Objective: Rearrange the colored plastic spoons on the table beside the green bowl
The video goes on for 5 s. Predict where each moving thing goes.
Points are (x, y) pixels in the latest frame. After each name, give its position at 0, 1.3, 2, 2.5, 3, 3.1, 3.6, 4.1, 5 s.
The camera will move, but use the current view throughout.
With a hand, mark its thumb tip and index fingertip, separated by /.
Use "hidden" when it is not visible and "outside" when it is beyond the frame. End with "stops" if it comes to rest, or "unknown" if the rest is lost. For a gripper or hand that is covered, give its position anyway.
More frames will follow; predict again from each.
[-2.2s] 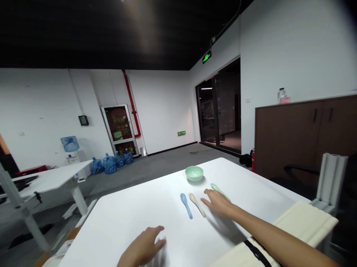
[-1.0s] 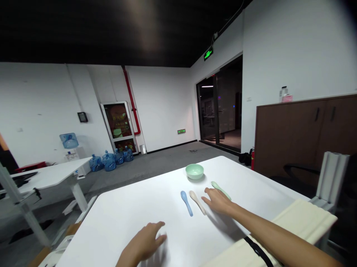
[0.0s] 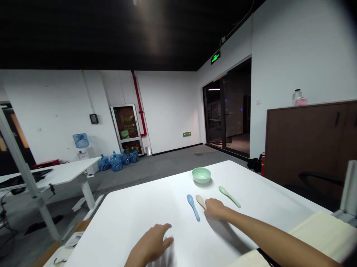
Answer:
beige plastic spoon: (203, 205) hidden (206, 178) (204, 178) (203, 176) (203, 175) (225, 176) (233, 192) (233, 192)
green plastic spoon: (229, 196) (229, 196) (229, 196) (229, 196) (229, 196) (229, 196) (229, 196) (229, 196) (219, 194)

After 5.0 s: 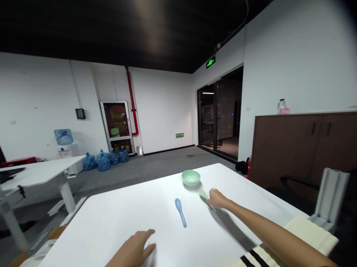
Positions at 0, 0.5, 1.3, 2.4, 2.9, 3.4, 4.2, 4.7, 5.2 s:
beige plastic spoon: (220, 197) (220, 197) (220, 197) (220, 196) (195, 178) (194, 179) (193, 183) (193, 183) hidden
green plastic spoon: (207, 199) (201, 203) stops
right hand: (210, 201)/(212, 201) (204, 207)/(205, 204) (192, 224)/(191, 200) (224, 200)/(224, 197) (196, 178)/(199, 179) unknown

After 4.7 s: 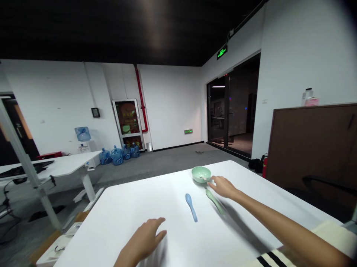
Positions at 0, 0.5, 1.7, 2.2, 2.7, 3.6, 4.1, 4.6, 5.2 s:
beige plastic spoon: (204, 179) hidden (198, 202) (200, 205) stops
blue plastic spoon: (191, 206) (191, 206) (191, 206) (192, 207) (190, 199) (228, 193) stops

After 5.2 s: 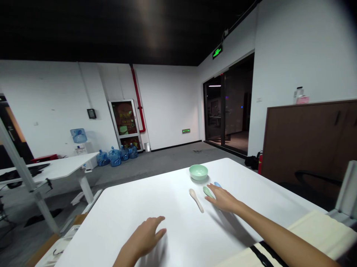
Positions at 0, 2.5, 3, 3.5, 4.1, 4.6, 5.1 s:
beige plastic spoon: (196, 200) hidden (201, 176) (201, 176) (201, 176) (200, 174) (199, 174)

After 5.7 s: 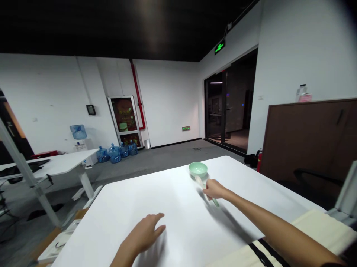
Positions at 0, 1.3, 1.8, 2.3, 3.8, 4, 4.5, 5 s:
beige plastic spoon: (201, 185) (206, 199) stops
green plastic spoon: (215, 201) (215, 201) (211, 193) (200, 188) (193, 198) stops
right hand: (207, 193)/(211, 199) (210, 189)/(214, 190) (214, 199)/(214, 195) (202, 193)/(206, 197) (193, 188)/(198, 190) (199, 179)/(203, 181) (207, 194)/(207, 179) (208, 194)/(207, 181)

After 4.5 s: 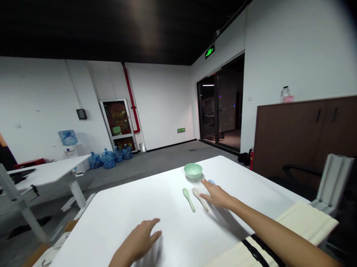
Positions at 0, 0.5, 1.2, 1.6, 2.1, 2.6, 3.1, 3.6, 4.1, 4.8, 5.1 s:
beige plastic spoon: (200, 199) (200, 199) (200, 199) (200, 199) (200, 199) (198, 198) (199, 195) (213, 179) (218, 182) stops
right hand: (201, 194)/(201, 180) (202, 193)/(201, 181) (202, 193)/(202, 183) (199, 189)/(201, 186) (198, 193)/(205, 196) (201, 204)/(205, 201) (202, 200)/(205, 199) (218, 184)/(221, 184) (222, 185)/(224, 185) stops

